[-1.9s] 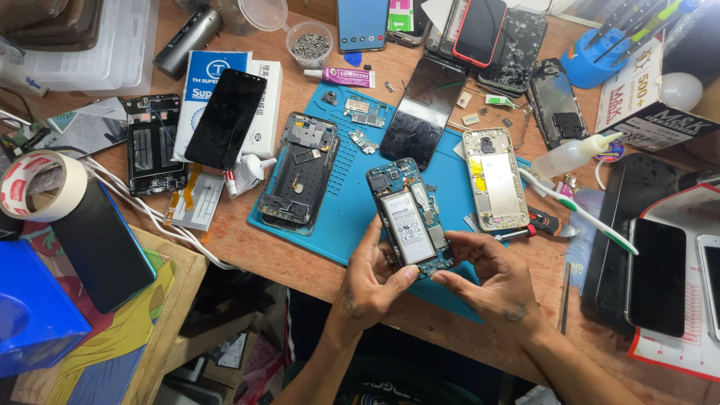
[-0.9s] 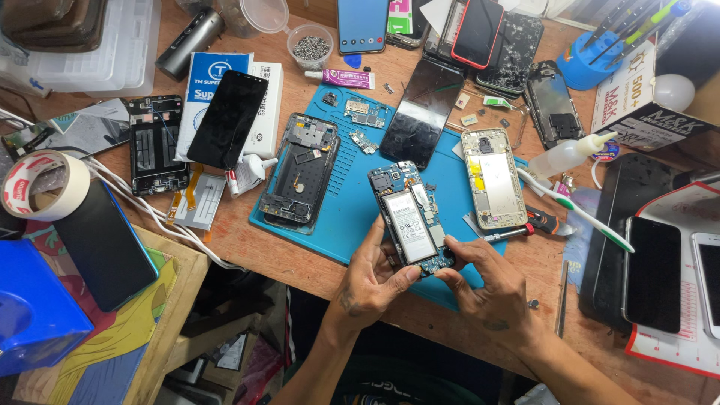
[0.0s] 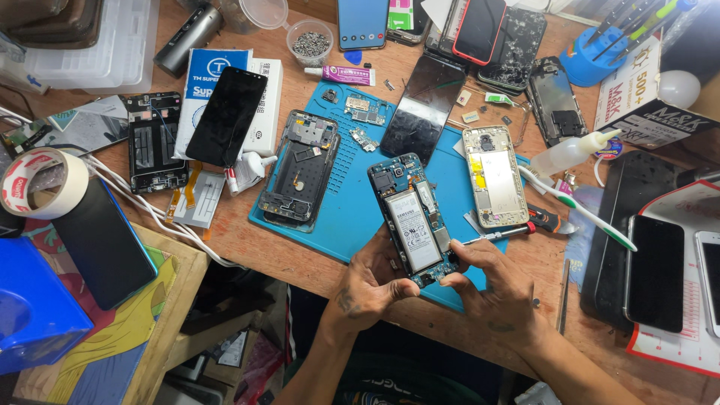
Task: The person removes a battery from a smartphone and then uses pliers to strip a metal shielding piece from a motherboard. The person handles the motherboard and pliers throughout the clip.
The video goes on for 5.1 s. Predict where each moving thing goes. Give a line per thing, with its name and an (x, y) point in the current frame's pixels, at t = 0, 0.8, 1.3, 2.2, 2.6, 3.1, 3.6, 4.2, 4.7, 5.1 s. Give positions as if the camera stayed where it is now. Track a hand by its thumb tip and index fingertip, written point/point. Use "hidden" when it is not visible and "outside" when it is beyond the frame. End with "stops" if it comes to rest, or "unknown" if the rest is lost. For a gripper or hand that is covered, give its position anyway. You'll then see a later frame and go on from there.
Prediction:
opened phone chassis with white battery: (412, 223) (413, 219) (412, 219) (370, 157) (372, 129) (368, 124) stops
narrow blue-green motherboard with metal shields: (432, 216) (435, 210) (447, 203) (462, 187) (450, 184) (438, 198) (427, 232) (429, 229) (431, 225) (415, 220)
left hand: (413, 292)/(408, 211) (422, 287)/(414, 213) (419, 279)/(409, 214) (373, 199)/(370, 149) (359, 157)/(346, 115) (357, 145)/(345, 115) (385, 185)/(388, 193) (393, 212)/(387, 205) (398, 228)/(390, 192) (381, 220)/(379, 202)
right hand: (441, 280)/(457, 244) (445, 277)/(459, 238) (470, 249)/(475, 244) (497, 232)/(484, 239) (499, 238)/(486, 242) (499, 251)/(492, 258) (490, 252)/(476, 261) (495, 229)/(488, 246) (497, 227)/(491, 230) (506, 209)/(491, 215)

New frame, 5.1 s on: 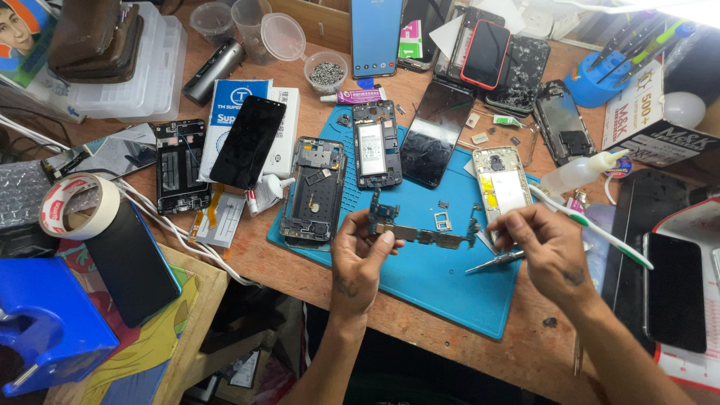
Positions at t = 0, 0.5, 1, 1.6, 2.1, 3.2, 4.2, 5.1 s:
narrow blue-green motherboard with metal shields: (423, 234) (408, 234) (406, 230) (404, 228) (413, 232) (432, 245) stops
left hand: (389, 235)/(386, 217) (375, 224)/(374, 220) (375, 222)/(375, 217) (371, 221)/(372, 216) (382, 227)/(382, 223) (413, 252)/(402, 248) stops
right hand: (512, 220)/(499, 227) (407, 83)/(422, 81) (385, 67)/(405, 58) (382, 62)/(403, 55) (422, 240)/(431, 204) (441, 268)/(437, 242) stops

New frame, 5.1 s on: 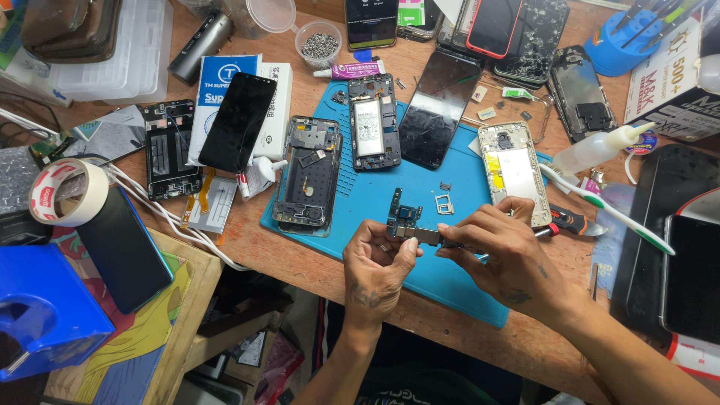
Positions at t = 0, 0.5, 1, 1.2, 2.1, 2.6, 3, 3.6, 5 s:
narrow blue-green motherboard with metal shields: (434, 236) (433, 237) (433, 237) (433, 238) (432, 240) (430, 242) (432, 239) (431, 243) (436, 255)
left hand: (415, 240)/(404, 239) (412, 239)/(404, 239) (415, 237)/(403, 239) (415, 238)/(403, 239) (416, 234)/(403, 240) (419, 232)/(401, 241) (397, 227)/(402, 239) (410, 237)/(413, 249) (414, 236)/(410, 250)
right hand: (441, 259)/(437, 233) (441, 260)/(437, 237) (441, 258)/(436, 235) (442, 259)/(437, 236) (437, 262)/(434, 239) (435, 264)/(433, 239) (434, 264)/(437, 236) (439, 243)/(442, 240) (443, 253)/(447, 258)

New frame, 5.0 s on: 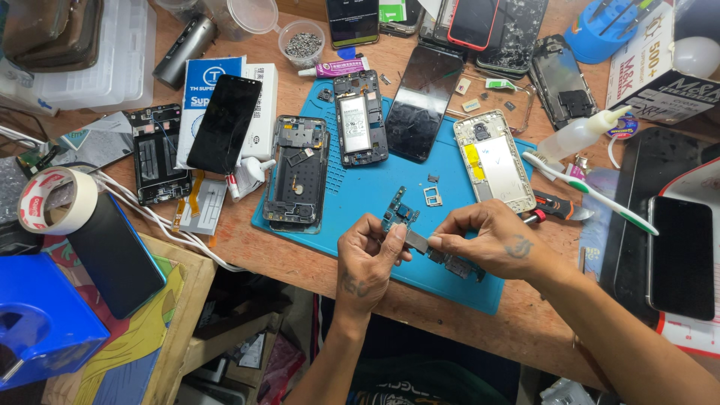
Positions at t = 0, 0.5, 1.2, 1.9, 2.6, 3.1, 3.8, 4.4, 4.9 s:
narrow blue-green motherboard with metal shields: (425, 245) (426, 245) (419, 245) (416, 243) (424, 253) (425, 257) (421, 247) (414, 255) (410, 257)
left hand: (402, 227)/(399, 241) (399, 234)/(386, 201) (396, 233)/(387, 202) (399, 234)/(386, 206) (384, 232)/(381, 204) (392, 230)/(389, 200) (389, 227)/(386, 206) (377, 226)/(364, 225) (138, 40)/(140, 44)
right hand: (432, 243)/(436, 248) (434, 239)/(440, 255) (428, 249)/(426, 249) (428, 256)/(421, 245) (512, 230)/(512, 219) (583, 252)/(588, 224) (485, 301)/(483, 277) (455, 264)/(459, 246) (437, 269)/(439, 250)

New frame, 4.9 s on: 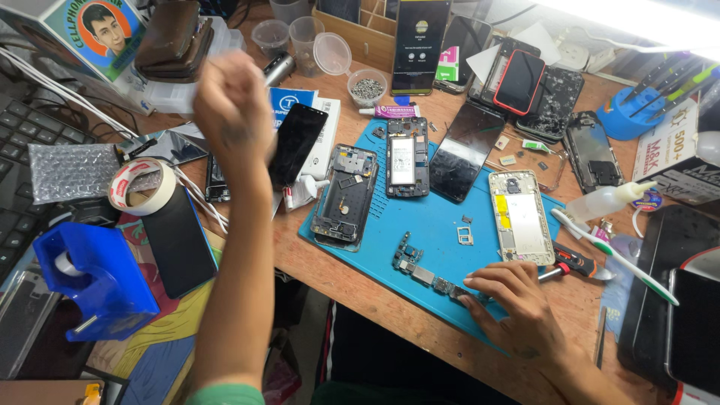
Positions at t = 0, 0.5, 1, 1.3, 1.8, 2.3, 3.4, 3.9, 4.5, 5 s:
narrow blue-green motherboard with metal shields: (439, 283) (439, 283) (439, 283) (439, 283) (439, 283) (439, 283) (428, 287) (425, 276) (435, 250) (426, 237)
red-handled cutting pliers: hidden hidden hidden hidden (465, 213) (504, 268) (490, 265) (505, 263) (509, 265) (490, 282)
right hand: (464, 301)/(468, 284) (477, 288)/(480, 275) (485, 284)/(490, 272) (491, 281)/(498, 267) (474, 321)/(545, 250) (489, 322)/(518, 245) (478, 285)/(495, 241) (492, 276)/(508, 242) (497, 284)/(512, 248) (483, 303)/(494, 257)

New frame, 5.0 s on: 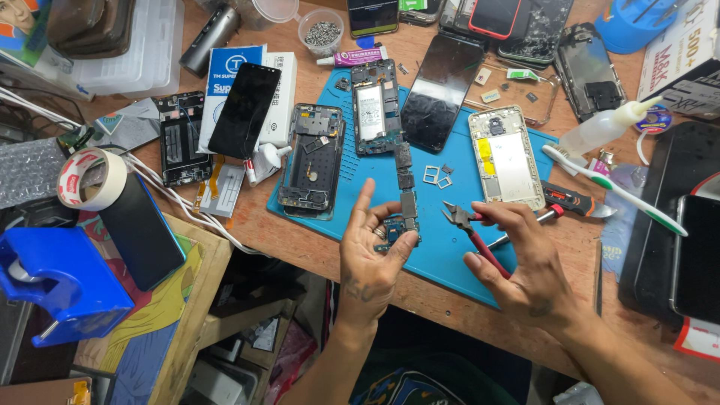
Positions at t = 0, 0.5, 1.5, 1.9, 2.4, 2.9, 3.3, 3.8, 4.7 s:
narrow blue-green motherboard with metal shields: (406, 194) (397, 185) (398, 185) (399, 187) (388, 187) (399, 185) (395, 185) (403, 186) (404, 186)
red-handled cutting pliers: (478, 234) (464, 231) (456, 233) (456, 234) (470, 230) (463, 237) (455, 241) stops
left hand: (416, 236)/(376, 183) (410, 230)/(395, 194) (413, 230)/(398, 196) (414, 230)/(398, 196) (399, 226)/(391, 197) (412, 225)/(401, 192) (403, 224)/(396, 193) (412, 222)/(400, 191) (414, 222)/(399, 191)
right hand: (470, 258)/(478, 207) (458, 252)/(465, 213) (452, 251)/(459, 217) (450, 253)/(457, 218) (463, 251)/(472, 215) (452, 264)/(463, 213) (587, 300)/(622, 296) (487, 259)/(489, 238) (418, 210)/(419, 198)

